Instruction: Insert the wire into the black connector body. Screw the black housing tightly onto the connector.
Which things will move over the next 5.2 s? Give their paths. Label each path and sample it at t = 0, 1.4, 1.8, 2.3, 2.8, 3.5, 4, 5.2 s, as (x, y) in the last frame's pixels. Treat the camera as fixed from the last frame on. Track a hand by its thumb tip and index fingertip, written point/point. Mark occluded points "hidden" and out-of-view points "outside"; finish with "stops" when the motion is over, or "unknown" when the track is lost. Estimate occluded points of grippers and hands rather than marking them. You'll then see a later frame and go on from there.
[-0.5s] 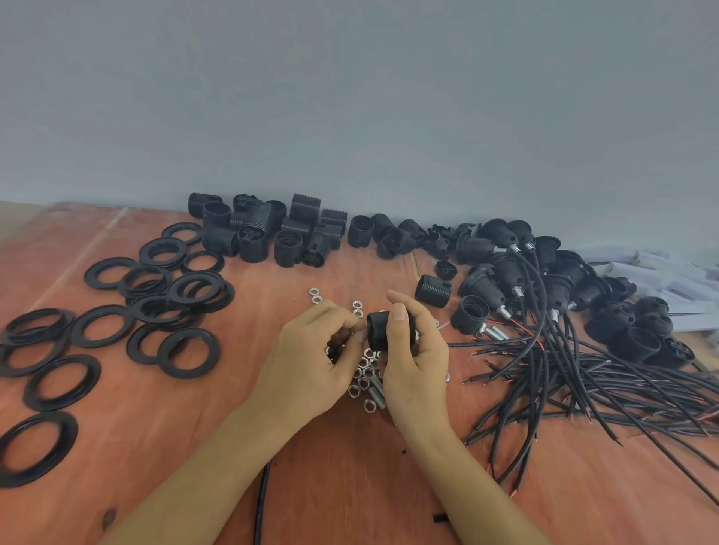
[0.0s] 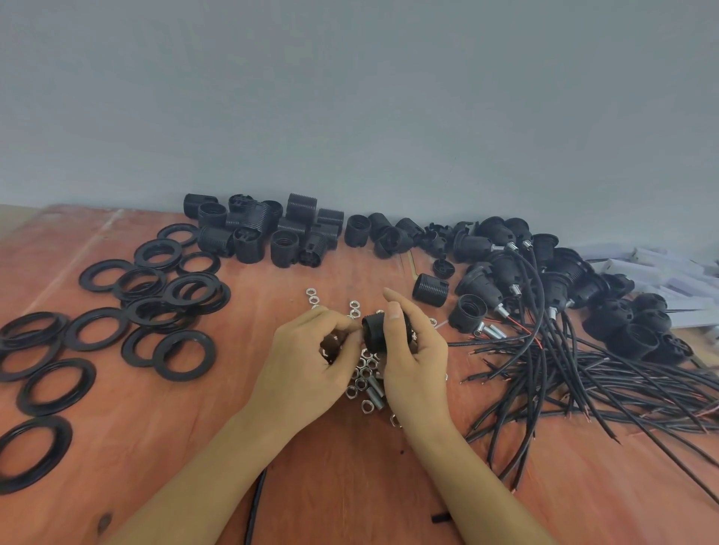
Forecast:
black threaded connector body: (383, 331) (399, 321) (400, 326) (397, 321) (392, 316) (396, 311) (395, 314) (394, 344)
black housing cap: (331, 343) (339, 329) (354, 343) (363, 342) (362, 339) (371, 333) (373, 338) (373, 354)
black wire: (256, 502) (279, 474) (276, 480) (293, 481) (295, 479) (295, 477) (297, 478) (248, 479)
left hand: (355, 331)/(362, 333) (367, 340)/(365, 295) (389, 351)/(379, 293) (391, 352)/(385, 295) (387, 354)/(381, 292) (391, 341)/(398, 287) (394, 347)/(407, 308) (377, 327)/(391, 362)
right hand: (388, 305)/(378, 288) (403, 295)/(397, 277) (402, 296)/(397, 277) (404, 304)/(392, 281) (411, 304)/(394, 273) (417, 304)/(399, 281) (410, 304)/(393, 283) (396, 292)/(369, 332)

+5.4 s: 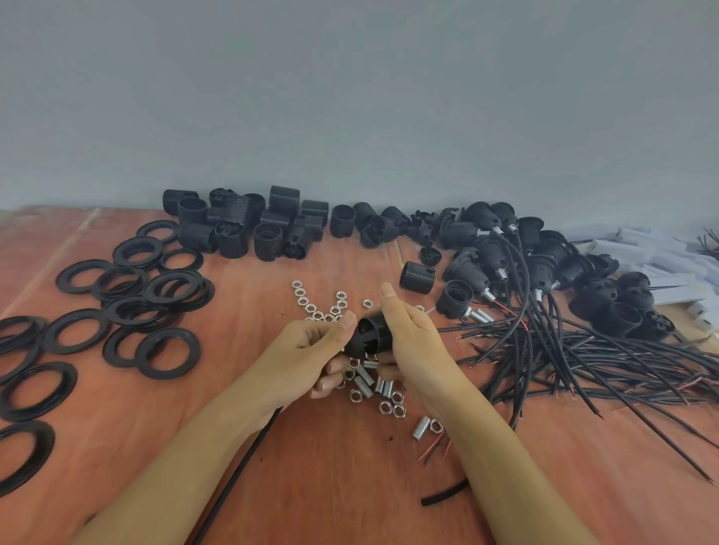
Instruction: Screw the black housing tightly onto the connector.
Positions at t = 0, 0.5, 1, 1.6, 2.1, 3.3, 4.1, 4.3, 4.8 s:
black threaded connector body: (379, 333) (375, 330) (386, 317) (388, 327) (249, 239) (224, 237) (354, 322) (354, 328) (348, 313)
black housing cap: (357, 342) (352, 337) (355, 328) (361, 339) (237, 271) (220, 268) (324, 339) (325, 343) (317, 325)
black wire: (238, 470) (241, 473) (218, 519) (218, 506) (237, 449) (223, 425) (223, 447) stops
black plastic ring: (173, 287) (173, 287) (173, 287) (173, 287) (173, 287) hidden (370, 316) (371, 323) (366, 306)
left hand: (357, 312)/(373, 350) (369, 336)/(377, 343) (378, 342)/(378, 301) (380, 354)/(382, 293) (229, 244)/(245, 313) (210, 240)/(248, 278) (337, 316)/(336, 358) (343, 326)/(337, 355) (329, 317)/(338, 327)
right hand: (382, 281)/(356, 324) (376, 286)/(376, 332) (371, 291)/(364, 315) (370, 303)/(369, 331) (272, 300)/(262, 280) (254, 268)/(246, 286) (378, 348)/(365, 288) (374, 335)/(364, 295) (402, 266)/(376, 337)

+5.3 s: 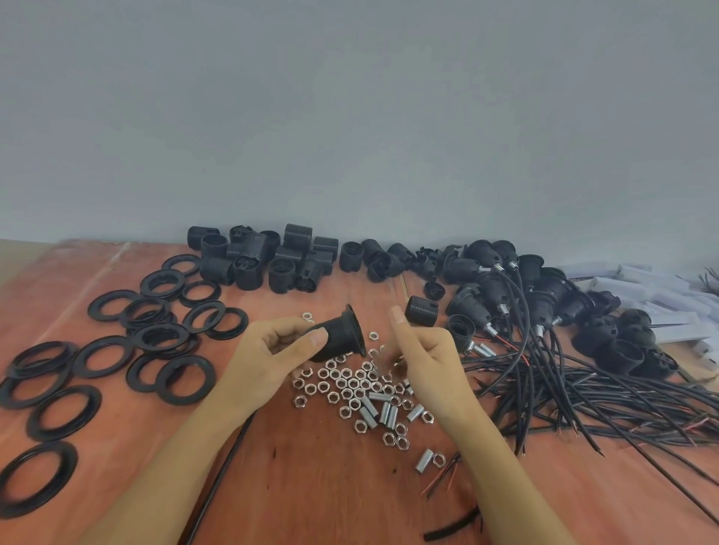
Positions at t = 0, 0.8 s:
black threaded connector body: (339, 335) (498, 208)
black housing cap: (315, 345) (494, 231)
black wire: (227, 463) (528, 336)
black plastic ring: (355, 330) (503, 197)
left hand: (322, 335)/(331, 341) (317, 312)/(334, 320)
right hand: (396, 303)/(380, 366) (502, 195)/(509, 204)

